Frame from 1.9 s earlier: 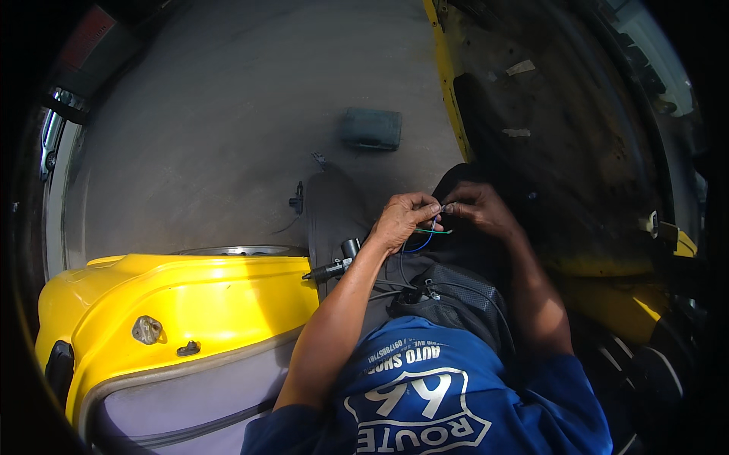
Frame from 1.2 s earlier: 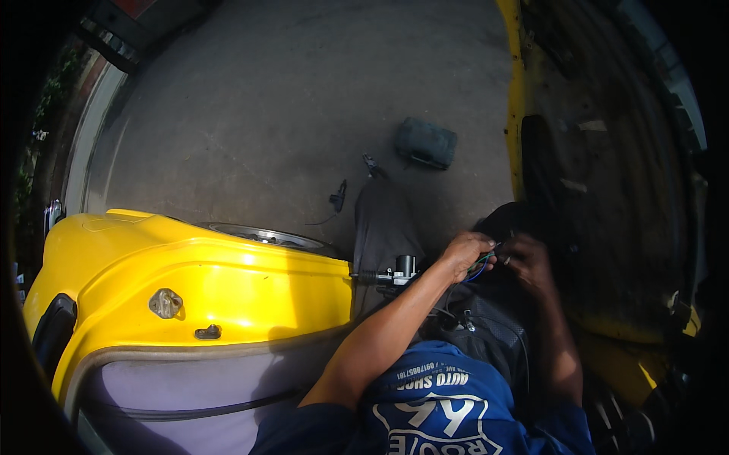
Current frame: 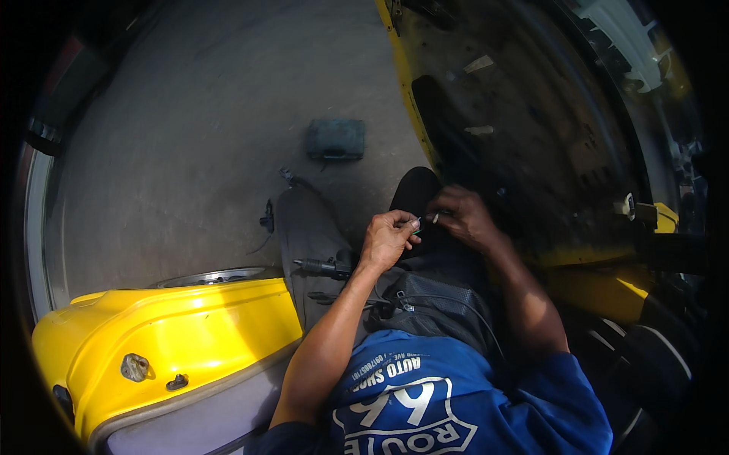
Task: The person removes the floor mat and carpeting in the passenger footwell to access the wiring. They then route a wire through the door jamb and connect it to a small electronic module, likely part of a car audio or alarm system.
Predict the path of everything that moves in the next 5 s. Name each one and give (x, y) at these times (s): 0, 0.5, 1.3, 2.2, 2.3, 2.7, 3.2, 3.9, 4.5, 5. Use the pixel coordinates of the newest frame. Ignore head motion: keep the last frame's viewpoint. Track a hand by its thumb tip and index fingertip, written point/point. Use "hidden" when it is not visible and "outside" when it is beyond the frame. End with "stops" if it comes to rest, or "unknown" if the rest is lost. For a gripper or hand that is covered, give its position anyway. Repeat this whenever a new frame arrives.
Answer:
long blue and green wire pair: (426, 218) (433, 175) (410, 170) (423, 167) (424, 168) (429, 172) (428, 169) (406, 175) (403, 173) (408, 171)
left hand: (417, 220)/(416, 222) (383, 207)/(390, 213) (386, 209)/(371, 193) (380, 216)/(384, 213) (375, 215)/(380, 208) (371, 212)/(381, 211) (350, 213)/(363, 214) (389, 236)/(388, 231) (393, 234)/(391, 235) (393, 236)/(393, 237)
right hand: (435, 218)/(431, 209) (441, 221)/(433, 209) (429, 221)/(423, 212) (406, 210)/(393, 202) (404, 215)/(396, 207) (424, 211)/(419, 204) (456, 176)/(452, 175) (414, 230)/(405, 220) (407, 231)/(405, 227) (417, 235)/(403, 216)

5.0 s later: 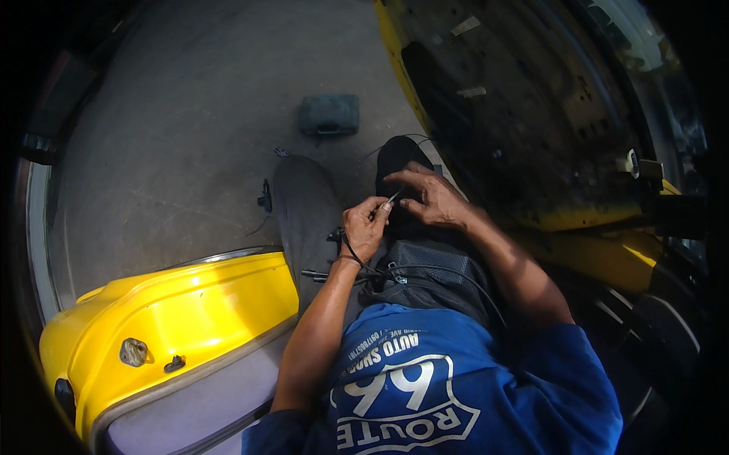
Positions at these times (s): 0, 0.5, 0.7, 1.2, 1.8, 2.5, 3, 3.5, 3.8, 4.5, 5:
long blue and green wire pair: (401, 138) (409, 174) (411, 177) (408, 176) (407, 178) (397, 177) (399, 167) stops
small black remote fob: hidden hidden (429, 193) (431, 194) (434, 194) (427, 199) (433, 201) (438, 204) (439, 204) (436, 196) (443, 200)
left hand: (388, 204)/(389, 206) (394, 208)/(392, 201) (392, 203)/(389, 199) (389, 201)/(389, 203) (388, 201)/(388, 202) (376, 197)/(377, 200) (371, 195)/(373, 199) (377, 199)/(380, 201) (378, 198)/(381, 200) (370, 201)/(378, 187) (374, 203)/(380, 190)
right hand: (413, 202)/(397, 183) (425, 199)/(424, 184) (423, 201)/(421, 189) (432, 200)/(424, 190) (441, 206)/(428, 189) (430, 207)/(422, 195) (434, 210)/(424, 200) (448, 212)/(430, 194) (451, 213)/(430, 193) (446, 205)/(433, 186) (445, 207)/(435, 196)

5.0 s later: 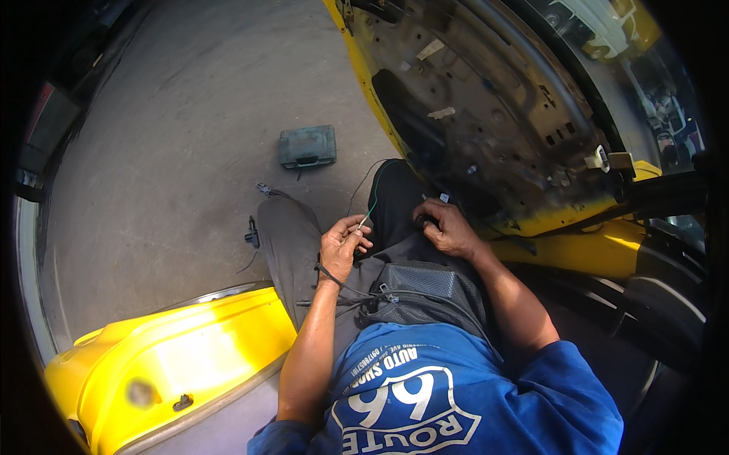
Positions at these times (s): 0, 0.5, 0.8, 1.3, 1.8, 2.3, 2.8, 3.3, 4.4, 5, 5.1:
black door lock actuator with short leads: hidden hidden hidden hidden hidden (321, 262) (323, 263) (321, 261) (337, 255) (305, 276) (306, 280)
long blue and green wire pair: (376, 189) (376, 189) (375, 189) (376, 190) (376, 190) (377, 190) (379, 190) (378, 193) (383, 164) (370, 156) (375, 146)
left hand: (358, 231)/(363, 217) (357, 230)/(363, 217) (357, 231)/(363, 217) (357, 232)/(363, 217) (358, 230)/(364, 217) (363, 229)/(367, 220) (367, 229)/(369, 228) (368, 228)/(371, 231) (338, 263)/(326, 238) (317, 277)/(295, 267) (317, 285)/(297, 278)
right hand: (426, 227)/(416, 217) (426, 228)/(418, 220) (428, 230)/(416, 221) (426, 225)/(413, 212) (428, 228)/(415, 215) (419, 227)/(416, 219) (417, 234)/(411, 219) (374, 210)/(380, 216) (403, 182)/(405, 173) (348, 169)/(351, 186) (357, 157)/(359, 173)

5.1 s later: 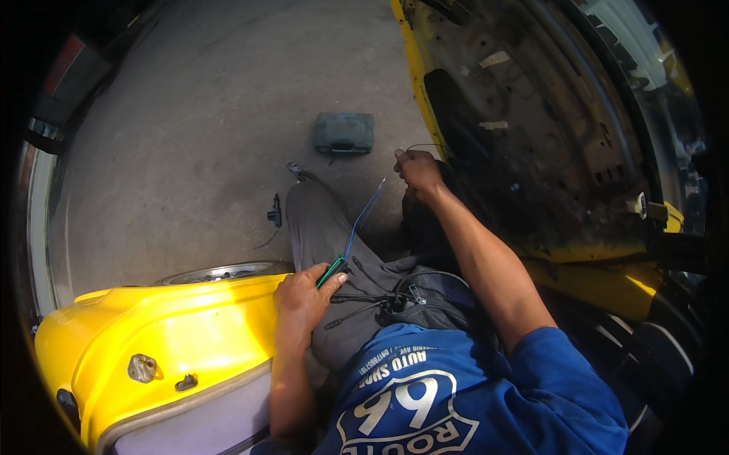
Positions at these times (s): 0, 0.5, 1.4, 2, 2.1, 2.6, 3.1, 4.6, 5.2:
black door lock actuator with short leads: (333, 272) (275, 202) (276, 242) hidden hidden hidden hidden hidden hidden
long blue and green wire pair: (419, 144) (418, 162) (447, 195) (493, 280) (488, 291) (494, 377) (421, 223) (435, 273) (448, 258)
left hand: (343, 278)/(323, 268) (284, 201)/(261, 197) (274, 244)/(274, 238) (353, 141)/(354, 134) (413, 161)/(419, 149) (482, 368)/(486, 360) (366, 238)/(363, 223) (551, 311)/(555, 295) (573, 318)/(572, 305)
right hand: (399, 152)/(398, 169) (390, 203)/(401, 214) (503, 241)/(515, 246) (499, 317)/(501, 313) (506, 337)/(511, 332) (545, 378)/(548, 373) (543, 301)/(545, 289) (591, 304)/(596, 303) (550, 324)/(556, 324)

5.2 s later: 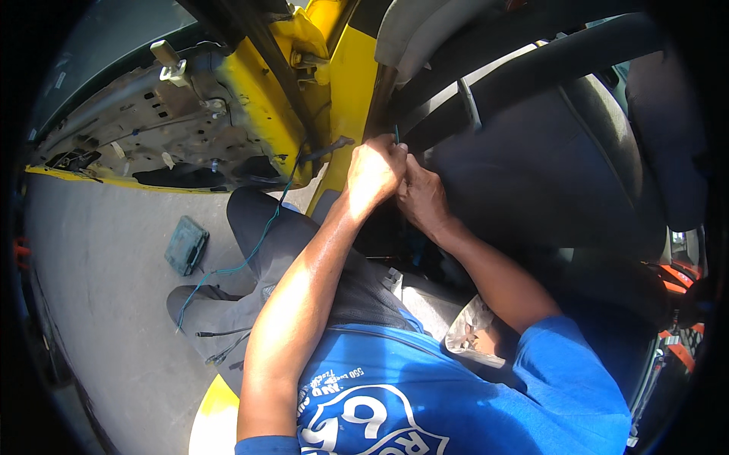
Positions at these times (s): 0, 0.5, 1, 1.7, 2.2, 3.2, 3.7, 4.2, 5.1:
long blue and green wire pair: (251, 257) (254, 245) (391, 182) (441, 197) (426, 234) (434, 221) (423, 226) (449, 225) (383, 227)
left hand: (400, 144)/(392, 135) (434, 98)/(428, 88) (377, 208)/(380, 198) (331, 132)/(324, 129) (430, 121)/(435, 124) (322, 96)/(324, 97) (331, 107)/(330, 102) (346, 106)/(344, 103) (351, 119)/(352, 115)
right hand: (396, 173)/(402, 166) (421, 186)/(420, 171) (418, 185)/(412, 185) (494, 185)/(484, 189) (447, 217)/(441, 215) (461, 219)/(459, 220) (459, 204)/(454, 193) (485, 200)/(485, 185) (402, 110)/(400, 95)

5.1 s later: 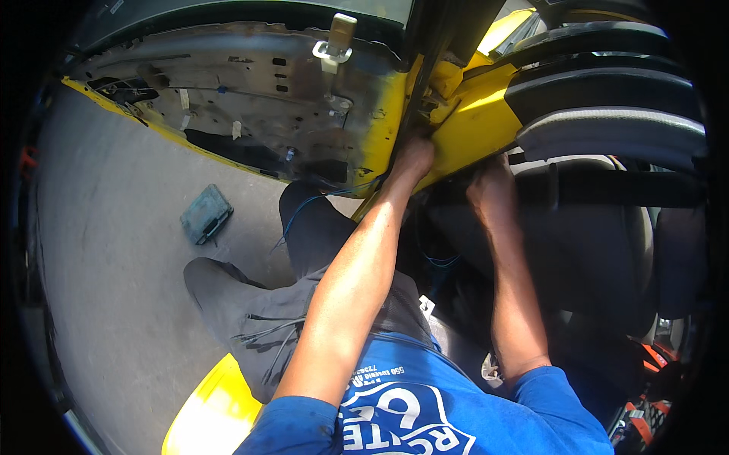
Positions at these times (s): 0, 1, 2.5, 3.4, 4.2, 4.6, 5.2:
long blue and green wire pair: (437, 260) (578, 229) (435, 245) (447, 269) (417, 307) (390, 355) (309, 329)
left hand: (424, 150)/(424, 145) (481, 204)/(466, 175) (398, 200)/(394, 179) (422, 306)/(426, 305) (457, 226)/(440, 203) (251, 261)/(232, 239) (209, 311)/(199, 298)
right hand: (483, 164)/(484, 150) (625, 336)/(613, 333) (449, 202)/(452, 198) (478, 228)/(465, 215) (449, 357)/(453, 350) (445, 365)/(445, 357) (401, 219)/(397, 221)

